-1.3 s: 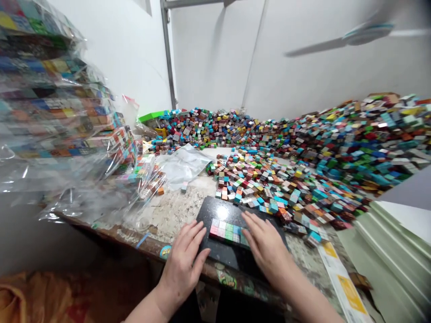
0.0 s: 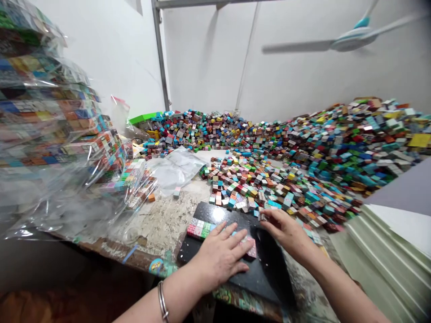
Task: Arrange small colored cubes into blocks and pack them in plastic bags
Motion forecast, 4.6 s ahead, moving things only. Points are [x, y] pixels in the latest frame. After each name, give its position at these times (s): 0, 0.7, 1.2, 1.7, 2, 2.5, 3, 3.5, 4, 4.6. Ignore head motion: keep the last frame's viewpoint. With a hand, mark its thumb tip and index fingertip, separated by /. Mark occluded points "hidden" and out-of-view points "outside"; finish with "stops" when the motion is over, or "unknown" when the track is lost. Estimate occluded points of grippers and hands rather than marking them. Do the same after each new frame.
left hand: [251, 271]/[254, 243] [251, 272]/[255, 245] [249, 269]/[255, 247] [250, 271]/[261, 250] [250, 272]/[261, 252] [261, 281]/[268, 257] [261, 282]/[266, 252] [224, 225]/[224, 209] [197, 215]/[199, 206] [183, 217]/[185, 213]
right hand: [263, 220]/[258, 214] [251, 205]/[247, 201] [263, 261]/[255, 243] [261, 262]/[253, 243] [262, 252]/[259, 234] [239, 189]/[237, 188] [235, 189]/[236, 187] [243, 206]/[246, 203] [237, 207]/[239, 195] [236, 204]/[241, 195]

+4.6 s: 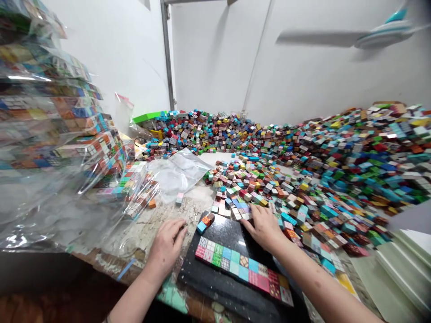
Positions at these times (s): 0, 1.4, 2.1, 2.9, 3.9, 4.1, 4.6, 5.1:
blue and green cube cluster: hidden hidden hidden [230, 225] [229, 223] [212, 249] stops
right hand: [244, 215]/[248, 205] [226, 203]/[239, 201] [231, 203]/[236, 202] [238, 222]/[233, 209] [233, 235]/[231, 224] [219, 260]/[217, 241] [222, 236]/[222, 226] [247, 220]/[242, 214]

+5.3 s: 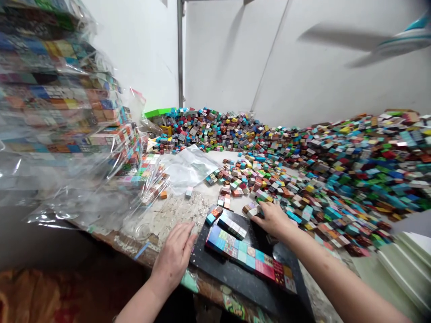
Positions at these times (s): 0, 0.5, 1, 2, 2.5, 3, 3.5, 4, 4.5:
beige and lilac cube cluster: [252, 210] [248, 205] [245, 204] [247, 205] [246, 203] [245, 200] [249, 200] [246, 201] [255, 215]
left hand: [195, 238]/[197, 224] [195, 240]/[198, 228] [195, 241]/[200, 232] [192, 241]/[199, 233] [193, 241]/[199, 234] [193, 241]/[199, 235] [193, 242]/[200, 236] [192, 242]/[200, 236] [196, 243]/[201, 227]
right hand: [254, 215]/[258, 209] [245, 211]/[248, 196] [249, 209]/[246, 193] [253, 213]/[250, 203] [249, 210]/[251, 212] [251, 209]/[251, 206] [262, 217]/[258, 206] [253, 206]/[250, 198] [257, 222]/[258, 212]

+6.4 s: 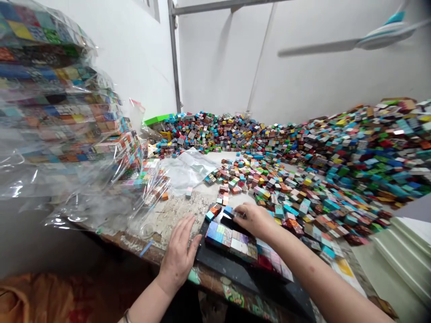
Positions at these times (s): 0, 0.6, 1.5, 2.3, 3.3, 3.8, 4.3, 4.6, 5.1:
light blue and yellow cube cluster: hidden hidden hidden [275, 231] [267, 258] stops
left hand: [197, 236]/[197, 218] [260, 280]/[260, 241] [256, 272]/[262, 246] [254, 270]/[261, 246] [254, 268]/[261, 246] [252, 265]/[260, 245] [250, 265]/[261, 246] stops
right hand: [238, 216]/[236, 216] [278, 259]/[270, 247] [263, 194]/[265, 194] [280, 238]/[276, 229] [276, 232]/[275, 229] [276, 225]/[269, 222] [297, 276]/[288, 267] [297, 263]/[286, 255] [304, 232]/[292, 223]

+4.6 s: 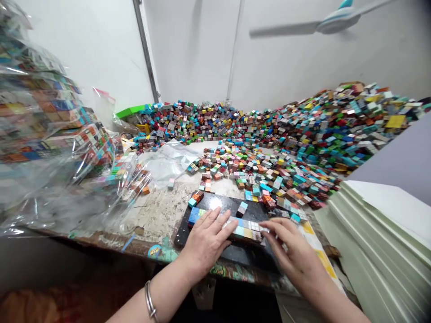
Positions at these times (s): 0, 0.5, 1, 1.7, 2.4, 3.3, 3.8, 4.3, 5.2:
long two-row block of multicolored cubes: [235, 228] [235, 228] [235, 228] [235, 228] [235, 228] [228, 226] stops
gray and white cube cluster: hidden hidden hidden [272, 243] [262, 237] [260, 230] stops
left hand: [228, 240]/[238, 222] [228, 238]/[238, 222] [228, 237]/[238, 222] [228, 237]/[238, 222] [229, 237]/[238, 221] [198, 226]/[188, 209] [201, 235]/[189, 208] [216, 235]/[216, 210] [205, 236]/[192, 209]
right hand: [267, 230]/[258, 225] [275, 205]/[265, 199] [301, 219]/[296, 211] [278, 249]/[275, 240] [261, 245]/[262, 219] [262, 237]/[269, 219] [257, 233]/[267, 218] stops

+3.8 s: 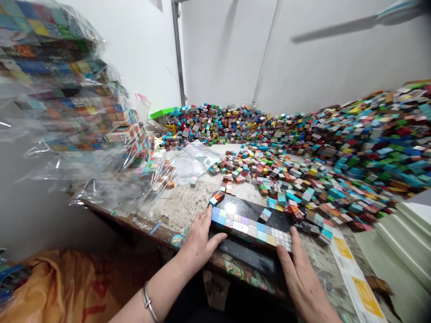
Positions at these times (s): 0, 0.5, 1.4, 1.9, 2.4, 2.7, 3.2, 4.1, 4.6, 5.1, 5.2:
left hand: [222, 234]/[212, 206] [238, 237]/[238, 212] [226, 235]/[214, 208] [222, 230]/[223, 205] [223, 228]/[224, 211] [220, 228]/[225, 208] [209, 223]/[209, 199] [201, 222]/[200, 208] [202, 223]/[201, 211] stops
right hand: [282, 243]/[294, 230] [280, 247]/[289, 229] [279, 245]/[290, 230] [280, 244]/[287, 227] [280, 246]/[284, 229] [280, 246]/[287, 227] [296, 234]/[299, 220] [268, 185]/[273, 178] [285, 187]/[290, 183] [284, 206]/[278, 201] [296, 204]/[293, 204]

